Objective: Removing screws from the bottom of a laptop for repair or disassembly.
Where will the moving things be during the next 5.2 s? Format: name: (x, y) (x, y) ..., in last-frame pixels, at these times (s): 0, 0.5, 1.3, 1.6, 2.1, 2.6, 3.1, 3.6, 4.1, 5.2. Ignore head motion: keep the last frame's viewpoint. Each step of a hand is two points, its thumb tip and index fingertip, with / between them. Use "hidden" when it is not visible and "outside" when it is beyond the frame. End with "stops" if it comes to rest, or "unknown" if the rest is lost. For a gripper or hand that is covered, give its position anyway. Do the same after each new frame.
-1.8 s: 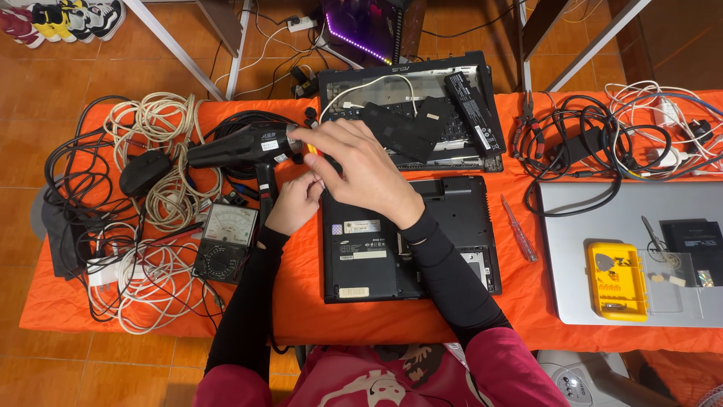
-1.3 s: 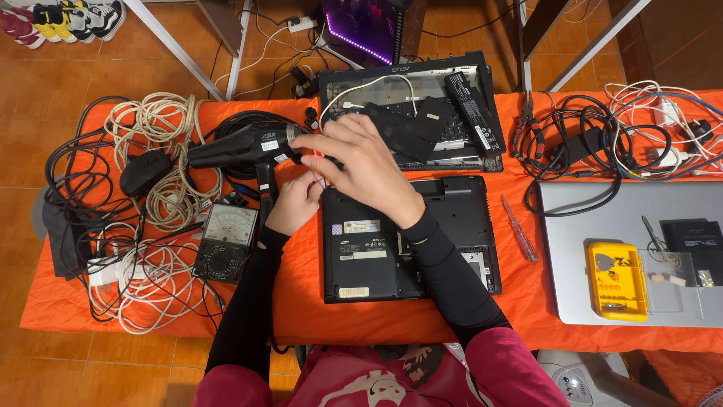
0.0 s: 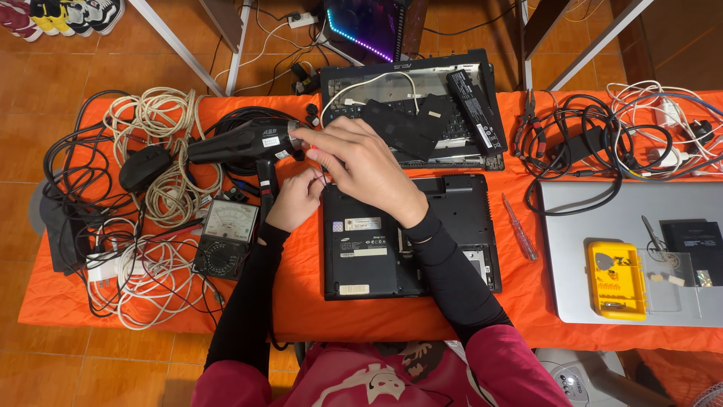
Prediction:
right hand: (308, 155)/(292, 131) (311, 158)/(292, 129) (313, 156)/(291, 129) (307, 161)/(294, 136) (309, 161)/(296, 131) (310, 157)/(296, 128) (303, 159)/(295, 132) (308, 153)/(305, 129) (308, 155)/(303, 121) (307, 159)/(302, 129)

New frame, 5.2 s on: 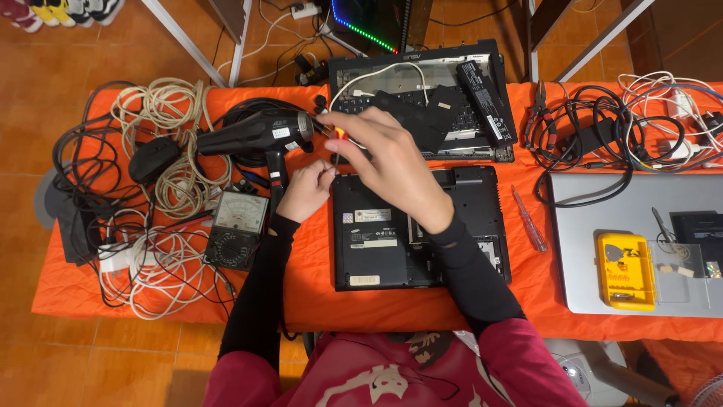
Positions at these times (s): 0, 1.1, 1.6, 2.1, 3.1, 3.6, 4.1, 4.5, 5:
yellow and red handled screwdriver: (339, 140) outside (618, 330) (675, 284) (586, 113) (556, 130) (531, 131) (516, 128) (503, 134)
right hand: (328, 148)/(324, 117) outside/(482, 378) unknown

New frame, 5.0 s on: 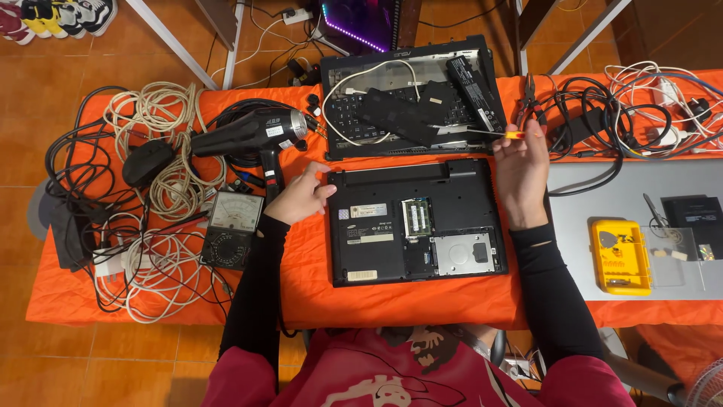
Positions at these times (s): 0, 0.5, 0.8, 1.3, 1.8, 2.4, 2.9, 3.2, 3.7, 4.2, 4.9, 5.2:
yellow and red handled screwdriver: (500, 135) (487, 141) (488, 140) (486, 146) (488, 146) (488, 144) (487, 145) stops
left hand: (334, 189)/(327, 172) (347, 196)/(329, 163) stops
right hand: (534, 128)/(529, 125) (519, 131)/(514, 124) (519, 131)/(513, 123) (517, 135)/(512, 128) (519, 134)/(513, 128) (518, 134)/(512, 126) (517, 134)/(511, 127) (516, 134)/(510, 126) (517, 134)/(510, 127) (515, 134)/(509, 128) stops

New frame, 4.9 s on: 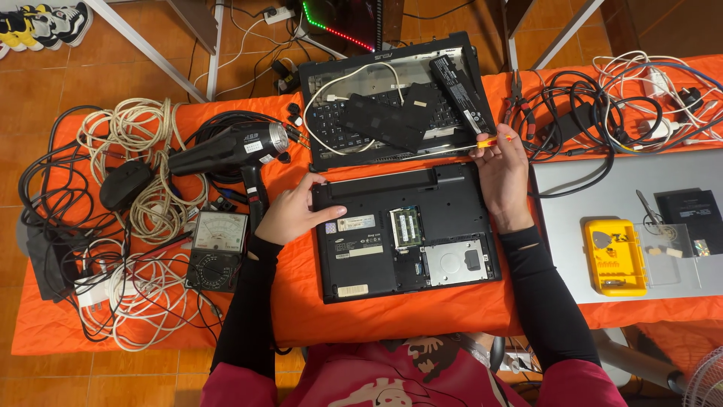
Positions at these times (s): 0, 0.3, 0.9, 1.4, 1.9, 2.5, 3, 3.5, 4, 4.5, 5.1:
yellow and red handled screwdriver: (476, 146) (473, 147) (469, 144) (466, 140) (599, 182) (651, 272) (672, 287) (691, 283) (693, 288) (706, 292) (698, 288)
left hand: (341, 212)/(323, 185) (340, 212)/(322, 185) (339, 210)/(319, 181) (340, 207)/(318, 179) (334, 237)/(297, 201) (348, 264)/(308, 237) (375, 297)/(320, 243) (376, 298)/(321, 244) (373, 298)/(319, 245) (374, 298)/(320, 244) (367, 299)/(314, 247)
right hand: (505, 134)/(498, 126) (501, 135)/(496, 127) (500, 132)/(494, 124) (496, 128)/(489, 120) (623, 188)/(630, 172) (703, 302)/(697, 281) outside/(720, 294) outside outside outside outside

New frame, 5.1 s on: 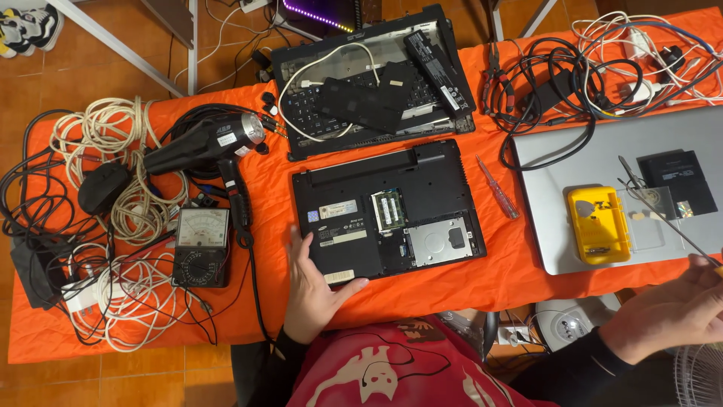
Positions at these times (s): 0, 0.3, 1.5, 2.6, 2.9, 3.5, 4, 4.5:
yellow and red handled screwdriver: (689, 242) (682, 240) (670, 253) (685, 255) (680, 255) (673, 251) (674, 255) (683, 260)
left hand: (364, 282)/(307, 236) (364, 284)/(294, 240) (361, 289)/(295, 246) (364, 286)/(297, 242) (365, 285)/(299, 241) stops
right hand: outside/(718, 272) outside/(716, 277) (715, 285)/(702, 267) outside/(711, 271) (720, 292)/(707, 274) (715, 288)/(702, 267) (715, 290)/(706, 269) (722, 296)/(714, 274)

